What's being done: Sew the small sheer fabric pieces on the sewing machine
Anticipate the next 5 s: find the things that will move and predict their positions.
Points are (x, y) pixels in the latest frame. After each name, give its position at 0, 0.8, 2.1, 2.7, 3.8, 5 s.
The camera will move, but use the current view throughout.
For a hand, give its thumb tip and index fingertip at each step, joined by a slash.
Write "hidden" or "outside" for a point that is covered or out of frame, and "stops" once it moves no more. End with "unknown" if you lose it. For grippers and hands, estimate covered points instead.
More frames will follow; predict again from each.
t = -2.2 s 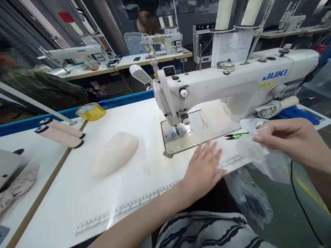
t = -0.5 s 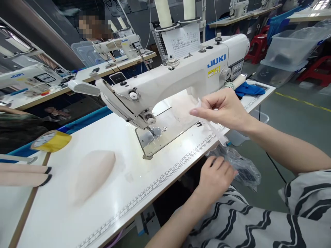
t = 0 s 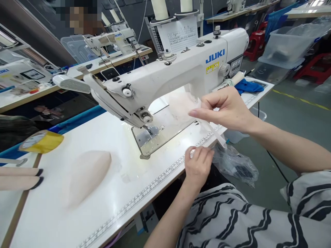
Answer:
small sheer white fabric piece: (208, 124) (196, 137) (156, 190) (147, 167) (147, 156) (146, 156)
left hand: (213, 155)/(216, 156) (205, 149)/(196, 138) (141, 178)/(151, 183) (143, 156)/(143, 161) (142, 148)/(146, 145) (143, 149)/(146, 143)
right hand: (186, 118)/(220, 118) (174, 127)/(206, 130) (142, 178)/(162, 177) (148, 155)/(154, 156) (151, 144)/(146, 143) (156, 148)/(146, 153)

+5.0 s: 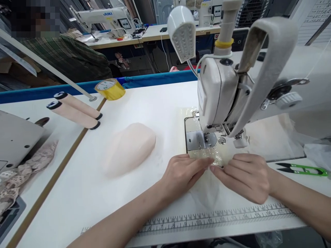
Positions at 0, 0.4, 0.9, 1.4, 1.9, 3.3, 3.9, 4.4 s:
small sheer white fabric piece: (208, 180) (207, 179) (211, 168) (213, 161) (212, 155) (213, 154) (213, 150) (213, 150)
left hand: (205, 165)/(212, 160) (205, 163)/(203, 165) (208, 168)/(212, 162) (211, 167)/(213, 155) (211, 165)/(211, 150) (211, 164)/(213, 148) stops
right hand: (223, 175)/(210, 178) (215, 161)/(211, 163) (212, 150)/(210, 152) (216, 153)/(212, 146) (216, 149)/(215, 143) (219, 146)/(214, 142) (219, 145)/(214, 140) (218, 145)/(214, 139)

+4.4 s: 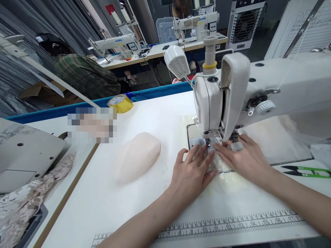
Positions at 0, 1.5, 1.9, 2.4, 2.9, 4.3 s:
small sheer white fabric piece: (215, 154) (218, 158) (219, 153) (217, 164) (214, 156) (213, 156)
left hand: (216, 170)/(214, 152) (205, 162)/(211, 158) (211, 158)/(207, 167) (211, 175)/(216, 168) (208, 168)/(215, 160) (209, 168)/(215, 160)
right hand: (220, 150)/(215, 144) (228, 161)/(224, 161) (227, 153)/(224, 158) (229, 171)/(221, 172) (228, 161)/(220, 164) (223, 161)/(217, 162)

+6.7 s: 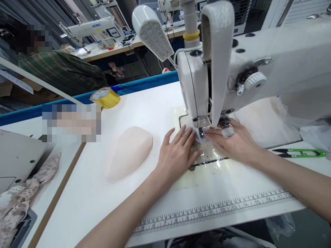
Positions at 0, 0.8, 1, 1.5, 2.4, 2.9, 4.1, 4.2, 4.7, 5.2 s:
small sheer white fabric piece: (202, 138) (204, 141) (205, 142) (205, 141) (204, 145) (204, 142) (202, 141) (202, 140) (202, 139) (201, 137)
left hand: (201, 149)/(198, 136) (206, 156)/(205, 142) (209, 158)/(205, 141) (209, 158)/(205, 141) (203, 158)/(204, 155) (201, 160)/(205, 149) (200, 159)/(206, 150) (200, 160)/(206, 150) (202, 156)/(203, 143) (204, 155)/(202, 141)

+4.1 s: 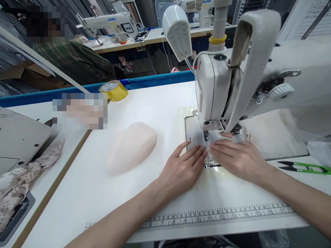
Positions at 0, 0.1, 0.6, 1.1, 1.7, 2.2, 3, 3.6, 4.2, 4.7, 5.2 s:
small sheer white fabric piece: (207, 143) (207, 143) (207, 141) (206, 139) (208, 141) (202, 164) (214, 155) (215, 171) (211, 169) stops
left hand: (203, 161)/(210, 153) (203, 162)/(209, 153) (205, 158)/(208, 146) (207, 158)/(206, 144) (206, 153)/(203, 136) (226, 215)/(212, 195) (200, 154)/(203, 154) (212, 166)/(207, 156) (203, 163)/(202, 165) (200, 163)/(202, 169) (202, 164)/(203, 170)
right hand: (217, 152)/(211, 152) (217, 152)/(211, 152) (222, 146)/(210, 144) (224, 146)/(210, 145) (223, 145)/(212, 142) (215, 167)/(198, 169) (216, 155)/(209, 142) (208, 161)/(215, 166) (211, 162)/(210, 162) (216, 164)/(211, 158) (216, 164)/(212, 161)

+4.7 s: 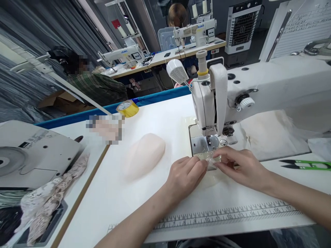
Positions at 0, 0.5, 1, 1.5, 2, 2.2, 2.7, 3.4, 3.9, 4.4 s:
small sheer white fabric piece: (210, 167) (211, 168) (211, 167) (210, 167) (211, 168) (211, 171) (236, 206) (218, 165) (217, 159) (218, 159)
left hand: (204, 164)/(206, 170) (205, 165)/(206, 170) (205, 164)/(206, 170) (204, 165)/(207, 170) (205, 166)/(207, 169) (206, 165)/(210, 162) (223, 193)/(225, 199) (216, 172)/(218, 160) (214, 165)/(215, 153) (214, 161)/(214, 150)
right hand: (217, 164)/(213, 159) (218, 165)/(214, 162) (218, 164)/(215, 161) (218, 165)/(212, 163) (220, 165)/(213, 166) (225, 170)/(216, 172) (232, 185)/(241, 194) (225, 151)/(216, 152) (221, 149)/(212, 140) (218, 150)/(213, 146)

